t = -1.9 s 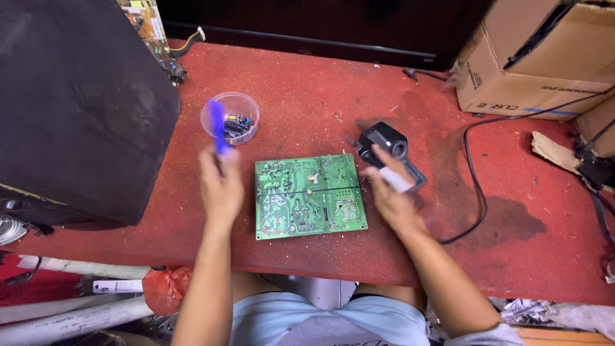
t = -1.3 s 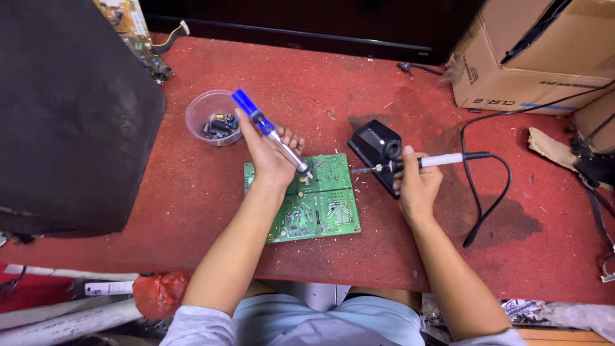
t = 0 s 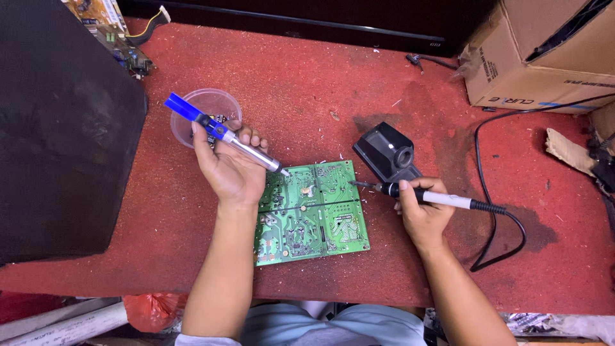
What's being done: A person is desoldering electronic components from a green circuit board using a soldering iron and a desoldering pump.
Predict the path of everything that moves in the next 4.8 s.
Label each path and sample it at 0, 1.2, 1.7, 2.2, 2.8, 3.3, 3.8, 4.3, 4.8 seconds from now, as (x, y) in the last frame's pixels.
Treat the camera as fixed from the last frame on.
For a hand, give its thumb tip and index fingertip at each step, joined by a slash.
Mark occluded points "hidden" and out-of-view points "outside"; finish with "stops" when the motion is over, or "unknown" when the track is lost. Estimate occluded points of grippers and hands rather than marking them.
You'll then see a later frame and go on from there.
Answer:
blue and silver desoldering pump: (229, 136) (235, 136) (267, 143) (300, 171) stops
white and black soldering iron: (423, 195) (414, 207) (421, 200) (425, 192) (412, 212) (403, 221) stops
left hand: (193, 130)/(238, 126) (205, 128)/(246, 127) (295, 141)/(289, 141) (319, 187)/(308, 155) (312, 190)/(302, 170) stops
right hand: (401, 181)/(408, 185) (394, 192)/(402, 197) (397, 185)/(403, 190) (405, 178)/(408, 184) (391, 197)/(401, 200) (383, 204)/(390, 208) (383, 209)/(389, 209) stops

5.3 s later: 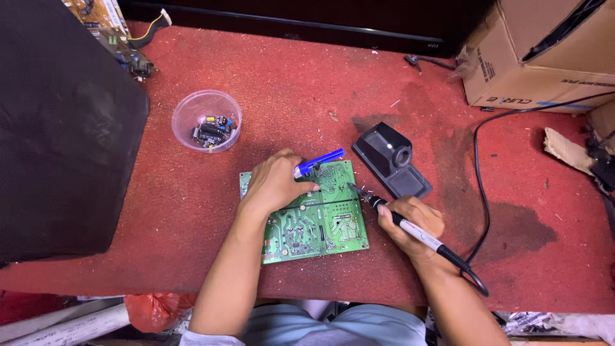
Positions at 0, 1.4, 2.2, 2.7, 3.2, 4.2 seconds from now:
white and black soldering iron: (401, 221) (424, 188) (424, 181) (422, 197) (402, 221) (402, 221)
right hand: (381, 210)/(386, 207) (407, 174)/(406, 181) (411, 167)/(411, 174) (396, 185)/(399, 191) (380, 203)/(388, 207) (379, 205)/(386, 206)

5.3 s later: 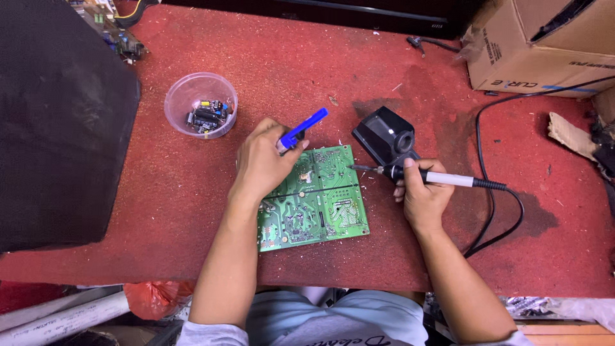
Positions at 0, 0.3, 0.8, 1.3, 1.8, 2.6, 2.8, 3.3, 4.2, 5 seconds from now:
blue and silver desoldering pump: (285, 143) (286, 150) (314, 251) (315, 251) (315, 251) (210, 171) (208, 173) stops
white and black soldering iron: (426, 177) (428, 175) (416, 193) (409, 197) (406, 200) (413, 191) (414, 192) (412, 192) (410, 194) (402, 199)
left hand: (304, 148)/(293, 140) (292, 156)/(289, 147) (310, 258)/(314, 227) (312, 251)/(315, 228) (313, 251)/(314, 230) (218, 150)/(238, 156) stops
right hand: (409, 161)/(409, 170) (412, 160)/(411, 168) (396, 176)/(402, 185) (390, 181)/(398, 189) (388, 184)/(396, 189) (394, 175)/(400, 182) (395, 175)/(400, 183) (393, 174)/(399, 182) (391, 178)/(398, 184) (383, 182)/(389, 187)

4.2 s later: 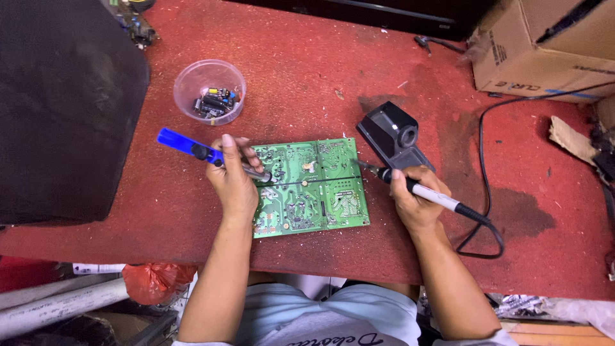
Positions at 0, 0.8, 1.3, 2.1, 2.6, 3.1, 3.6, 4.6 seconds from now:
blue and silver desoldering pump: (215, 157) (216, 157) (217, 159) (219, 161) (220, 161) (220, 161) (219, 160) (252, 127)
white and black soldering iron: (413, 187) (406, 192) (399, 202) (389, 222) (391, 221) (402, 213) (398, 216) (402, 213)
left hand: (226, 137)/(245, 142) (227, 137)/(245, 143) (229, 138)/(247, 144) (234, 141)/(250, 146) (234, 141)/(250, 146) (233, 141)/(250, 146) (233, 139)/(250, 145) (217, 113)/(271, 112)
right hand: (396, 171)/(402, 177) (388, 174)/(393, 179) (378, 188)/(384, 186) (369, 209)/(372, 202) (372, 209)/(375, 201) (381, 196)/(388, 193) (377, 202)/(383, 198) (381, 198)/(388, 195)

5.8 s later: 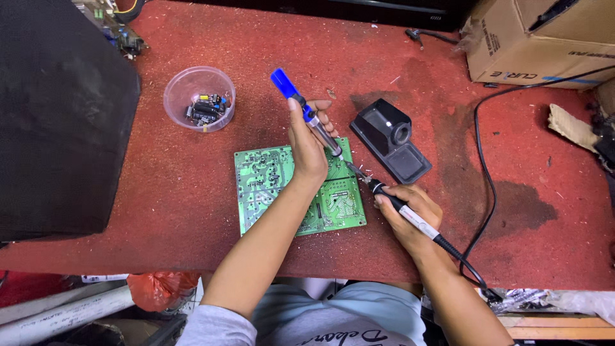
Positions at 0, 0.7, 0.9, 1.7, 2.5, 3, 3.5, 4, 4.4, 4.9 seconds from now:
blue and silver desoldering pump: (309, 115) (308, 116) (308, 116) (312, 116) (333, 117) (278, 113) (287, 117) (274, 135) (263, 121) (250, 138)
left hand: (290, 103)/(328, 104) (290, 105)/(328, 104) (291, 105)/(328, 105) (295, 106)/(331, 106) (345, 119)/(351, 114) (276, 100)/(287, 91) (283, 108)/(302, 101) (223, 121)/(288, 149) (246, 102)/(265, 82) (200, 127)/(259, 144)

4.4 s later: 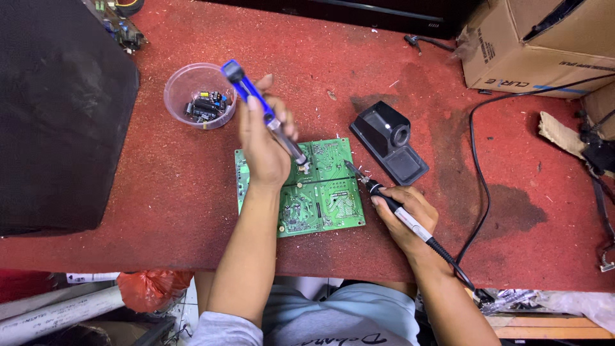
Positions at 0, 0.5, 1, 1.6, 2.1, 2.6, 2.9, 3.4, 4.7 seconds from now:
blue and silver desoldering pump: (268, 118) (255, 134) (252, 129) (249, 116) (268, 117) (309, 122) (327, 124) (347, 125) (296, 115)
white and black soldering iron: (397, 210) (397, 209) (396, 209) (399, 210) (399, 211) (402, 210) (410, 209) (409, 210) (416, 197)
left hand: (252, 98)/(271, 80) (206, 122)/(264, 141) (216, 104)/(264, 117) (231, 110)/(230, 86) (258, 112)/(256, 83) (322, 113)/(314, 99) (339, 121)/(333, 100) (359, 125)/(357, 112) (301, 108)/(291, 83)
right hand: (376, 196)/(382, 191) (374, 195)/(382, 192) (374, 196)/(382, 192) (376, 196)/(384, 193) (376, 196)/(384, 192) (379, 195)/(386, 191) (388, 193)/(395, 188) (387, 196)/(393, 193) (393, 184)/(398, 178)

